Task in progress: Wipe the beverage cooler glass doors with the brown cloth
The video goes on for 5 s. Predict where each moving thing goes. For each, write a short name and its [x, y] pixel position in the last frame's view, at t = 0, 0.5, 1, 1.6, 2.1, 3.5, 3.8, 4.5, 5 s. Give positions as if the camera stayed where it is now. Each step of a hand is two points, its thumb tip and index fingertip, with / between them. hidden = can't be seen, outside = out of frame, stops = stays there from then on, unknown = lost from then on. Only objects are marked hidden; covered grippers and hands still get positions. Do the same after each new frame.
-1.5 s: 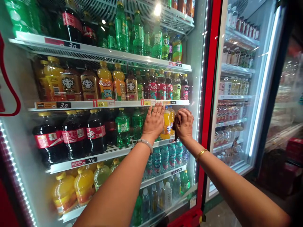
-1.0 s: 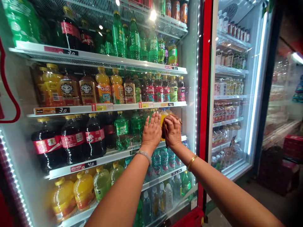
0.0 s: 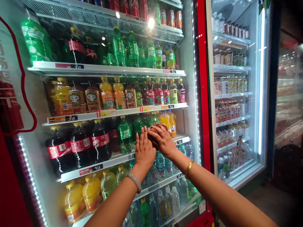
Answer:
brown cloth: [155, 134] [156, 135] [146, 135] [135, 144] [131, 144] [128, 147] [120, 126] [127, 142] [126, 142]
left hand: [151, 143]/[149, 129] [158, 160]/[158, 140] [150, 155]/[157, 143] [141, 152]/[145, 142] [136, 152]/[138, 146] [132, 153]/[136, 152] [126, 133]/[128, 127] [127, 147]/[132, 145] [125, 146]/[131, 145]
right hand: [153, 138]/[149, 132] [154, 139]/[152, 130] [146, 143]/[146, 130] [146, 141]/[140, 131] [136, 129]/[133, 119] stops

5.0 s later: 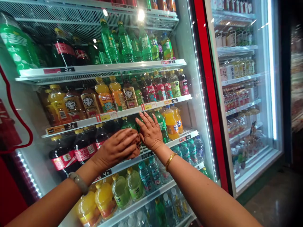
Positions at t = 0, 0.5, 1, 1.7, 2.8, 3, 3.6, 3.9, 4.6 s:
brown cloth: [131, 144] [129, 136] [128, 137] [112, 122] [119, 122] [132, 143] [130, 143] [125, 136] [124, 133]
left hand: [131, 149]/[137, 147] [130, 144]/[135, 140] [129, 144]/[134, 140] [122, 129]/[119, 120] [126, 129]/[126, 122] [137, 152]/[138, 142] [134, 147]/[139, 145] [129, 139]/[132, 128] [121, 137]/[127, 125]

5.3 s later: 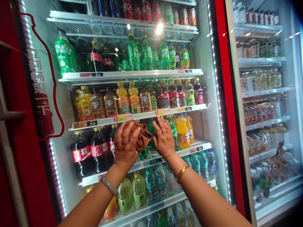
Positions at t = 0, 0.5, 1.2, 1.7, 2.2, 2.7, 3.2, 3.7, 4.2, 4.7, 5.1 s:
brown cloth: [140, 136] [136, 136] [147, 159] [143, 148] [140, 154] [140, 152] [138, 151] [132, 151] [137, 142] [138, 142] [147, 162]
left hand: [139, 139]/[140, 129] [147, 147]/[142, 132] [153, 167]/[155, 164] [149, 155]/[154, 148] [142, 158]/[147, 149] [142, 158]/[147, 148] [141, 160]/[147, 151] [135, 159]/[140, 151] [141, 148]/[146, 139] [142, 148]/[145, 139] [154, 168]/[157, 164]

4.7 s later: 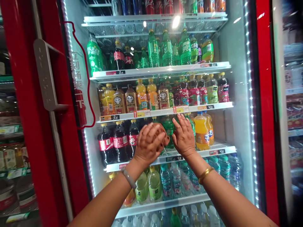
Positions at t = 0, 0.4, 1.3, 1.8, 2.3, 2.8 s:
brown cloth: [158, 137] [166, 158] [156, 138] [148, 141] [150, 152] [153, 165]
left hand: [161, 144]/[165, 135] [173, 164]/[177, 161] [158, 145]/[161, 137] [151, 147]/[153, 139] [152, 155]/[154, 146] [156, 168]/[160, 162]

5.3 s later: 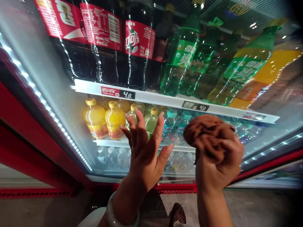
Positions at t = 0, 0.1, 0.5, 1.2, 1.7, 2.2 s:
brown cloth: [209, 136] [212, 136] [225, 136] [192, 145] [190, 145] [202, 143]
left hand: [166, 144]/[161, 118] [168, 142]/[166, 119] [169, 139]/[175, 122] [172, 138]/[174, 123] [172, 139]/[177, 124] [171, 139]/[180, 124]

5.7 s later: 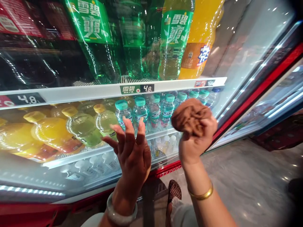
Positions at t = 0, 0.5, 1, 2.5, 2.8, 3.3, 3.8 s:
brown cloth: [191, 117] [190, 119] [204, 119] outside hidden hidden hidden
left hand: [142, 141]/[144, 123] [142, 139]/[142, 123] [140, 142]/[143, 127] outside unknown
right hand: [183, 124]/[191, 120] [182, 126]/[190, 124] [193, 127]/[201, 123] outside unknown

